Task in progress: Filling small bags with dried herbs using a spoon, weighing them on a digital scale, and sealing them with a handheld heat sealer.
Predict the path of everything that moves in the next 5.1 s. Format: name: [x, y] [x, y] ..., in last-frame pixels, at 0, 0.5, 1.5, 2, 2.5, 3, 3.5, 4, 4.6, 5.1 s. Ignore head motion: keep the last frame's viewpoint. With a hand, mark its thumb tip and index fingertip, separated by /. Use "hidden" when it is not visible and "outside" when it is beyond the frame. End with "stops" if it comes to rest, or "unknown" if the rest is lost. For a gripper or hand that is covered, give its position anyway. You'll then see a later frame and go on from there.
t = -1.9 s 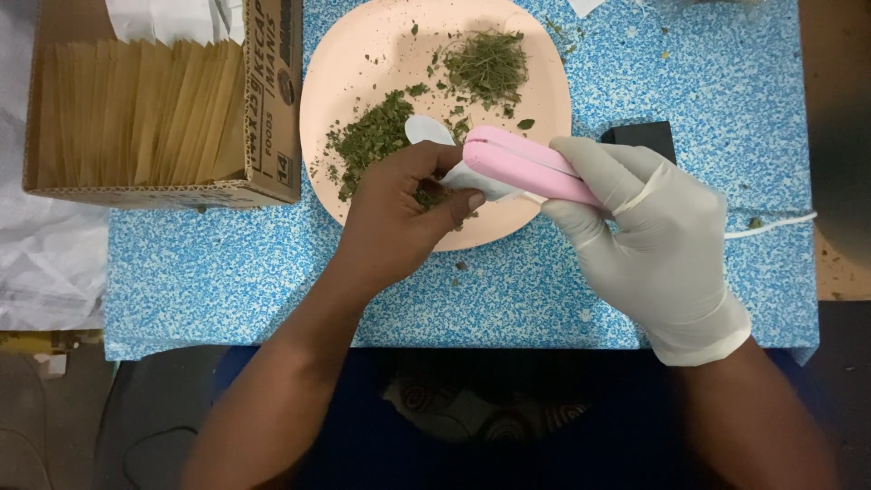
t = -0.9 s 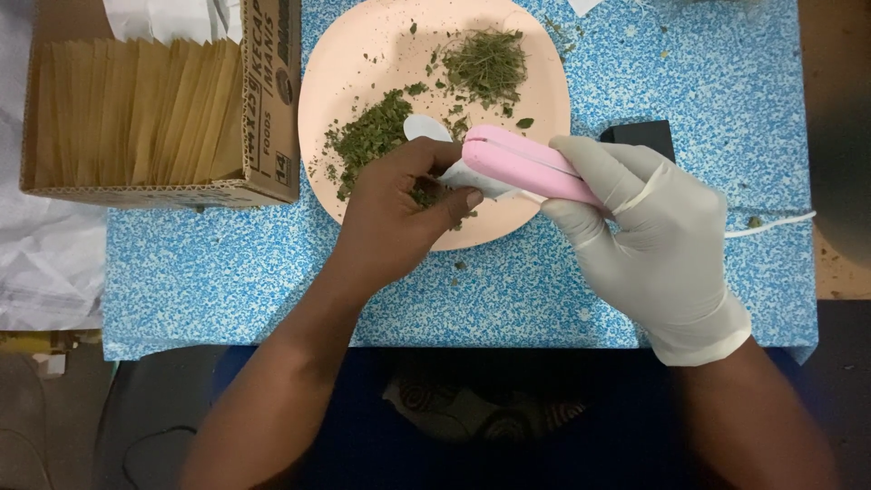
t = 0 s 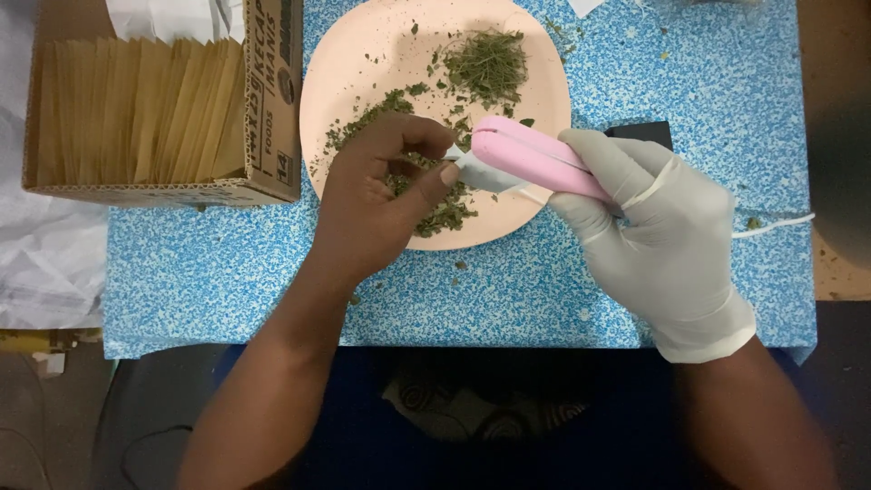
pink handheld heat sealer: [555, 162] [554, 163] [549, 166] [546, 167] [544, 169] [544, 170] [544, 170] [551, 169] [721, 104] [738, 122]
white herb-filled tea bag: [490, 174] [490, 176] [490, 181] [490, 182] [490, 184] [490, 185] [490, 186] [488, 191] [491, 185] [470, 223]
left hand: [452, 167]/[450, 138] [454, 170]/[454, 147] [463, 179]/[465, 157] [467, 180]/[469, 158] [466, 180]/[470, 167] [465, 180]/[466, 170] [464, 180]/[467, 168] [466, 180]/[469, 172] [458, 193]/[466, 184] [444, 236]/[443, 243]
right hand: [559, 182]/[564, 140] [559, 182]/[563, 142] [555, 182]/[557, 146] [553, 181]/[553, 146] [551, 186]/[550, 149] [552, 185]/[550, 151] [550, 185]/[549, 151] [550, 198]/[562, 128] [711, 127]/[736, 117] [539, 198]/[524, 135]

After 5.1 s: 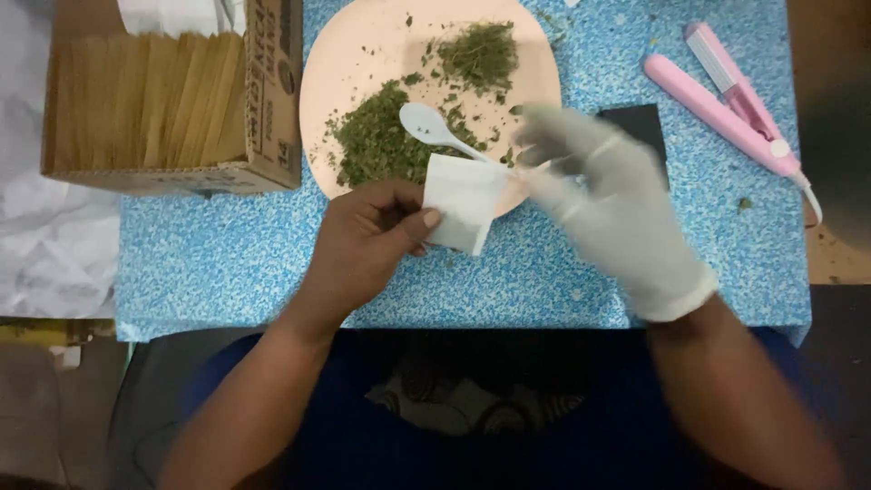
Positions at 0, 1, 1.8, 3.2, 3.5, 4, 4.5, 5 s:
white herb-filled tea bag: [463, 203] [451, 225] stops
brown kraft paper pouch: hidden hidden outside [413, 49] [422, 56] [391, 41] [393, 34] [412, 40]
left hand: [436, 213]/[436, 221] [412, 197]/[411, 186] [432, 81]/[431, 64] [362, 50]/[334, 7] [375, 60]/outside [455, 88]/outside [446, 83]/outside [429, 90]/outside
right hand: [526, 174]/[510, 114] [472, 190]/[460, 153] outside [478, 68]/[484, 30] [486, 74]/[495, 20] [484, 90]/[475, 39] [477, 86]/[464, 39] [438, 114]/[449, 59]

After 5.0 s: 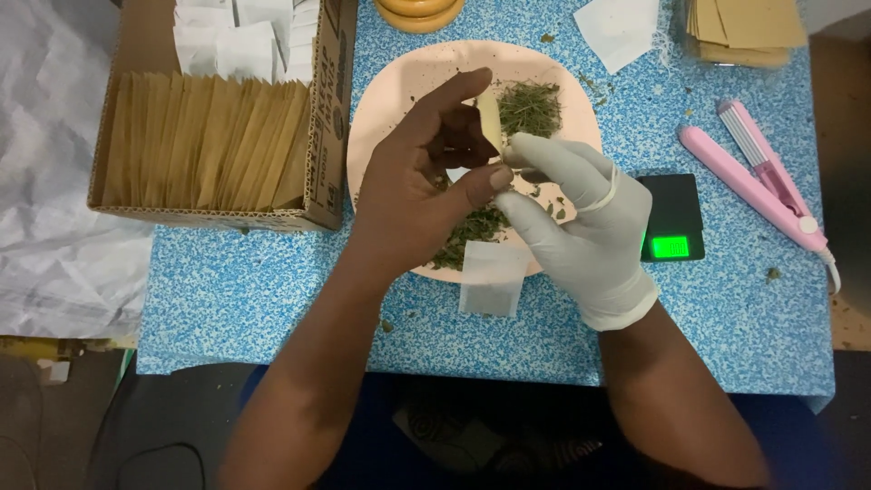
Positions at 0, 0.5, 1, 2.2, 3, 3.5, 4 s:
brown kraft paper pouch: [490, 120] [517, 108] [514, 112] [493, 117] [450, 127] [481, 139] [489, 150]
left hand: [503, 168]/[486, 82] [504, 167]/[505, 125] [504, 169]/[510, 139] [495, 168]/[497, 163] [478, 160]/[466, 171] [465, 151]/[432, 76] [458, 144]/[432, 64]
right hand: [502, 185]/[525, 141] [506, 181]/[532, 135] [507, 189]/[532, 137] [519, 181]/[521, 149] [511, 174]/[500, 156] [556, 144]/[547, 138] [541, 157]/[547, 130]

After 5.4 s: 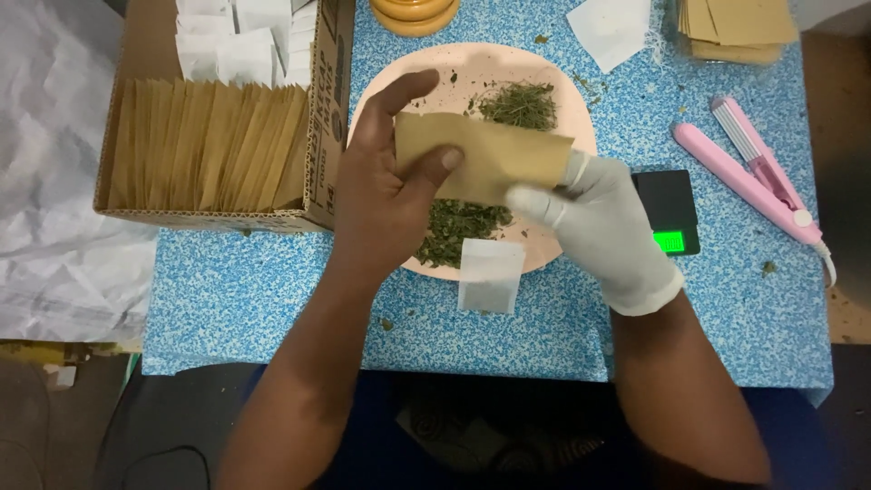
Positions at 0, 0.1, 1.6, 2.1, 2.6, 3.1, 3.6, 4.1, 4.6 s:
brown kraft paper pouch: [483, 159] [488, 159] [485, 224] [463, 183] [488, 215] [487, 220] [491, 233] [464, 207] [457, 201]
left hand: [450, 151]/[431, 81] [445, 141]/[426, 80] [465, 258]/[510, 165] [467, 218]/[471, 131] [483, 242]/[503, 171] [478, 258]/[495, 168] [477, 276]/[517, 183] [466, 260]/[483, 158] [453, 249]/[476, 145]
right hand: [508, 196]/[499, 159] [520, 170]/[512, 145] [507, 171]/[490, 129] [491, 189]/[496, 194] [504, 217]/[492, 222] [567, 222]/[568, 255] [588, 215]/[615, 271] [575, 183]/[587, 233] [543, 248]/[506, 223]

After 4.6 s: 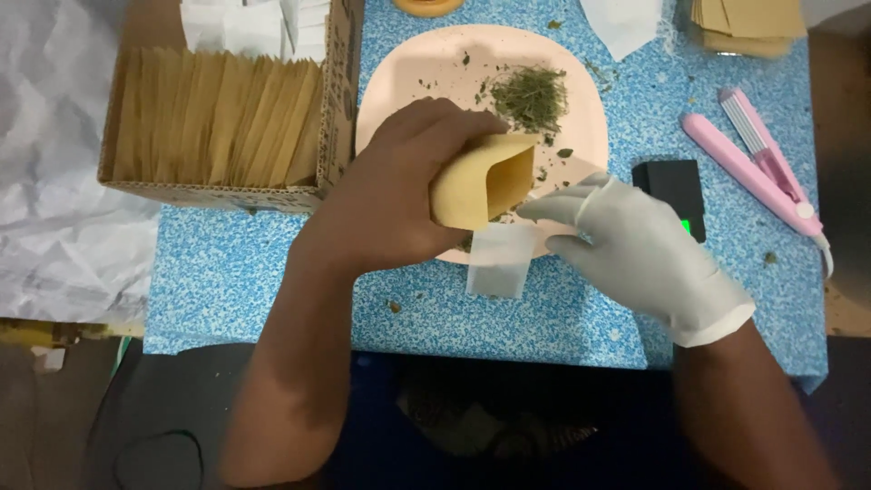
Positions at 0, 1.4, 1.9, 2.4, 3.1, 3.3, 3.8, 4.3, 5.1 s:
white herb-filled tea bag: [499, 261] [495, 265] [572, 197] [609, 140] [581, 128] [582, 127] [580, 122] [545, 140] [534, 146]
brown kraft paper pouch: [476, 182] [477, 185] [475, 149] [489, 148] [500, 153] [504, 154] [502, 155] [501, 151] [506, 159]
left hand: [470, 231]/[499, 126] [469, 236]/[501, 138] [479, 194]/[477, 91] [485, 189]/[477, 89] [526, 194]/[491, 94] [514, 203]/[492, 94] [516, 200]/[491, 93] [514, 198]/[481, 93] [490, 201]/[488, 105]
right hand: [556, 233]/[519, 209] [519, 240]/[494, 226] [605, 196]/[610, 168] [657, 139]/[651, 104] [628, 129]/[619, 92] [630, 125]/[620, 90] [623, 127]/[629, 91] [580, 163]/[594, 106] [542, 175]/[553, 106]

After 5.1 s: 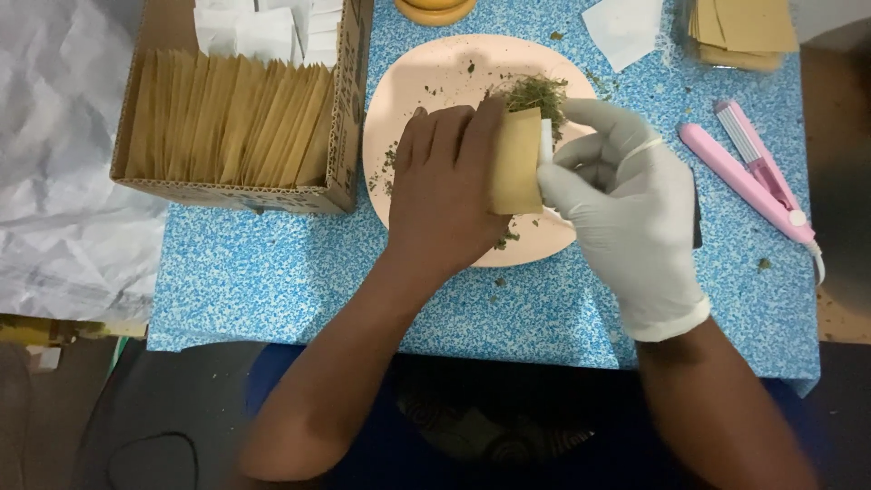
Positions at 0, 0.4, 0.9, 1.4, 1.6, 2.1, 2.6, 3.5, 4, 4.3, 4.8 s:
white herb-filled tea bag: [546, 147] [543, 168] hidden hidden hidden hidden hidden hidden hidden hidden hidden
brown kraft paper pouch: [513, 162] [517, 166] [520, 193] [519, 220] [518, 231] [519, 229] [519, 225] [520, 228] [521, 240] stops
left hand: [496, 203]/[497, 109] [511, 230]/[511, 107] [521, 245]/[542, 135] [532, 259]/[576, 165] [520, 269]/[582, 195] [518, 267]/[580, 184] [528, 261]/[575, 179] [513, 267]/[570, 174] [521, 274]/[573, 197] [509, 275]/[577, 191] [504, 278]/[575, 197]
right hand: [550, 177]/[561, 110] [571, 164]/[557, 163] [562, 171]/[550, 200] [531, 206]/[558, 228] [530, 236]/[542, 236] [532, 257]/[557, 237] [527, 252]/[535, 245] [553, 250]/[543, 249] [537, 256]/[547, 252] [565, 249]/[566, 230] [548, 253]/[550, 243]

